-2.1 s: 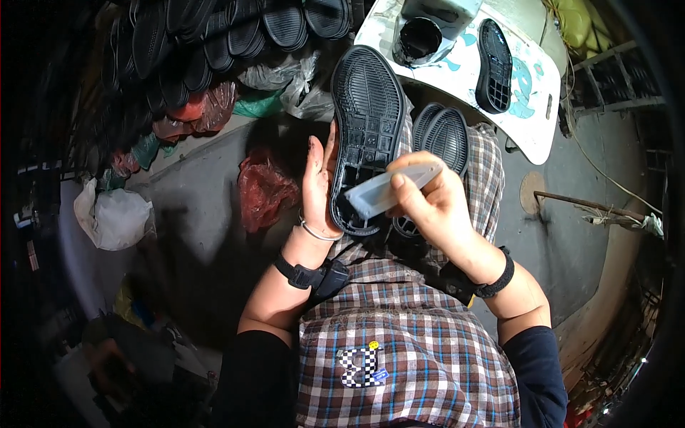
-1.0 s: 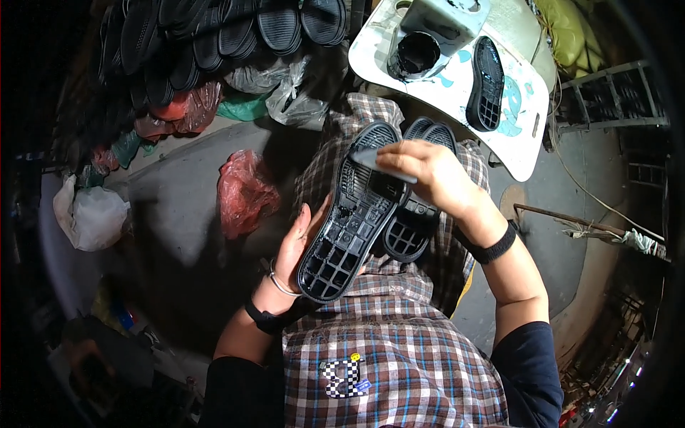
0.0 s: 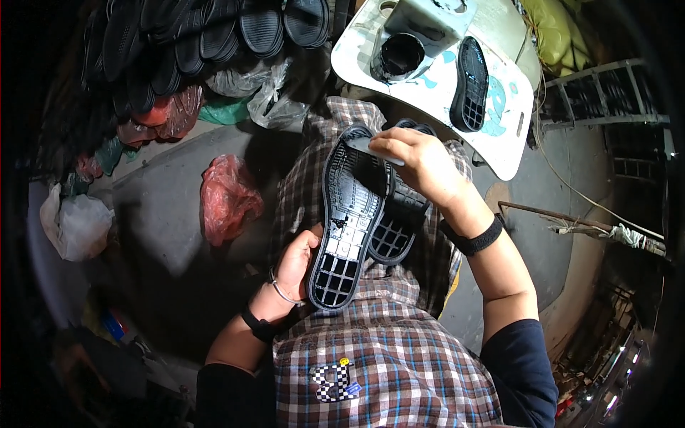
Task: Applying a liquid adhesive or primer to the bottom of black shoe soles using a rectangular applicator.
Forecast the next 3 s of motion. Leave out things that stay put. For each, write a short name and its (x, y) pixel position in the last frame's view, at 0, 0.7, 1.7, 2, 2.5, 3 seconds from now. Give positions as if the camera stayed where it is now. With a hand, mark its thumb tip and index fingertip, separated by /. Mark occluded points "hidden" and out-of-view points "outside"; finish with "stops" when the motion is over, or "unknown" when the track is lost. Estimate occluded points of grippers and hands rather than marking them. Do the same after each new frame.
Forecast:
translucent rectangular applicator brush: (372, 150) (387, 123) (421, 71) (418, 87) (300, 212) (296, 230)
black shoe sole: (349, 217) (345, 215) (299, 181) (291, 182) (301, 180) (302, 186)
left hand: (318, 238)/(347, 224) (315, 219)/(353, 224) (270, 174)/(299, 159) (238, 160)/(300, 148) (262, 165)/(303, 152) (264, 163)/(308, 146)
right hand: (393, 161)/(374, 147) (401, 131)/(395, 120) (438, 74)/(432, 76) (449, 92)/(438, 93) (325, 223)/(309, 209) (323, 237)/(302, 224)

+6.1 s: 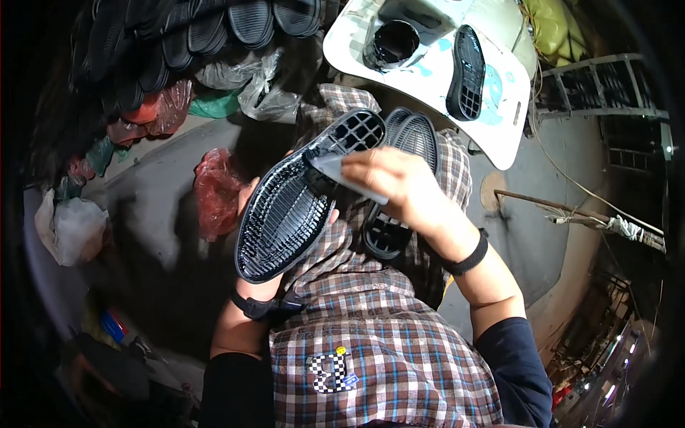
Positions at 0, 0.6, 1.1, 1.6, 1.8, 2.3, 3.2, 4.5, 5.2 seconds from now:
translucent rectangular applicator brush: (345, 177) (369, 143) (399, 140) (350, 177) (295, 258) (312, 262) (452, 184) (405, 111) (442, 105)
black shoe sole: (302, 196) (304, 195) (318, 201) (312, 203) (313, 190) (313, 192) (434, 117) (472, 71) (472, 71)
black shoe sole: (407, 160) (407, 160) (407, 160) (407, 160) (407, 160) (407, 160) (407, 160) (384, 161) (371, 191)
left hand: (284, 186)/(308, 167) (323, 210)/(309, 171) (263, 185)/(310, 159) (265, 184)/(314, 165) (268, 173)/(309, 157) (273, 169)/(312, 149) (381, 88)/(428, 107) (387, 201)/(393, 179) (364, 203)/(373, 175)
right hand: (385, 169)/(369, 150) (393, 157)/(374, 139) (415, 153)/(403, 138) (374, 190)/(354, 171) (323, 272)/(304, 257) (334, 267)/(310, 258) (484, 187)/(458, 160) (431, 120)/(411, 110) (463, 124)/(444, 118)

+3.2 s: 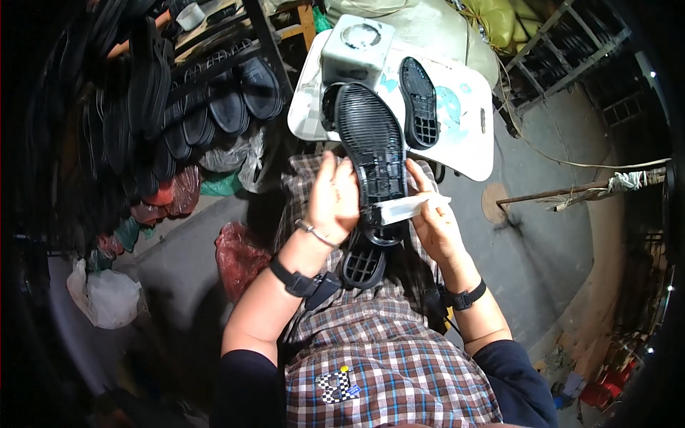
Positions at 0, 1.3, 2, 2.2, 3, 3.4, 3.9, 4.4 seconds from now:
translucent rectangular applicator brush: (405, 209) (369, 158) (395, 142) (376, 121) (346, 132) (334, 179) (323, 195) (320, 241)
black shoe sole: (375, 158) (413, 100) stops
black shoe sole: (365, 255) (350, 225) (335, 255) (301, 234) (299, 224) (307, 241) (304, 242) (298, 243)
left hand: (330, 149)/(373, 150) (375, 239)/(376, 219) (346, 244)/(352, 220) (308, 255)/(327, 234) (307, 258)/(313, 223) (305, 284)/(302, 237) (302, 284)/(302, 237) (264, 251)/(303, 235)
right hand: (431, 201)/(406, 186) (392, 158)/(375, 154) (417, 152)/(401, 153) (396, 116)/(389, 118) (364, 115)/(356, 119) (344, 164)/(343, 164) (330, 181)/(329, 182) (324, 227)/(321, 225)

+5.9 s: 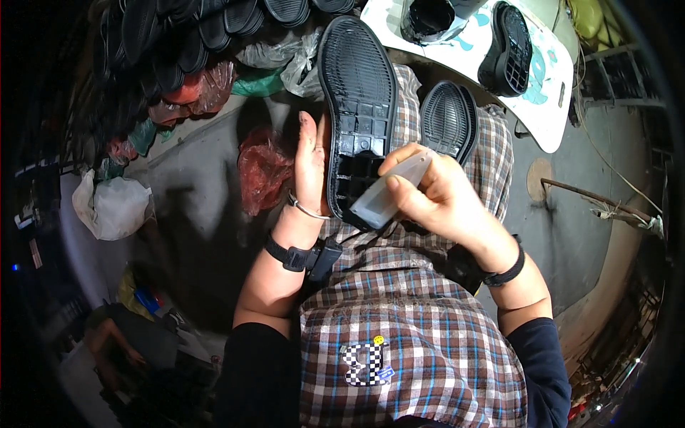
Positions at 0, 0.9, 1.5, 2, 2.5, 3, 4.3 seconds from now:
translucent rectangular applicator brush: (385, 195) (399, 104) (398, 102) (395, 105) (457, 34) (440, 30) (352, 145)
black shoe sole: (360, 120) (361, 186) (372, 185) (377, 185) (345, 135) (304, 146) (329, 163)
left hand: (298, 113)/(352, 96) (305, 172)/(358, 166) (330, 178)/(381, 178) (340, 181)/(388, 185) (320, 170)/(357, 153) (279, 139)/(306, 103) (287, 131)/(334, 108)
right hand: (393, 181)/(390, 172) (426, 120)/(401, 100) (422, 117)/(401, 99) (414, 119)/(405, 108) (461, 35)/(466, 34) (448, 21)/(446, 26) (379, 157)/(357, 136)

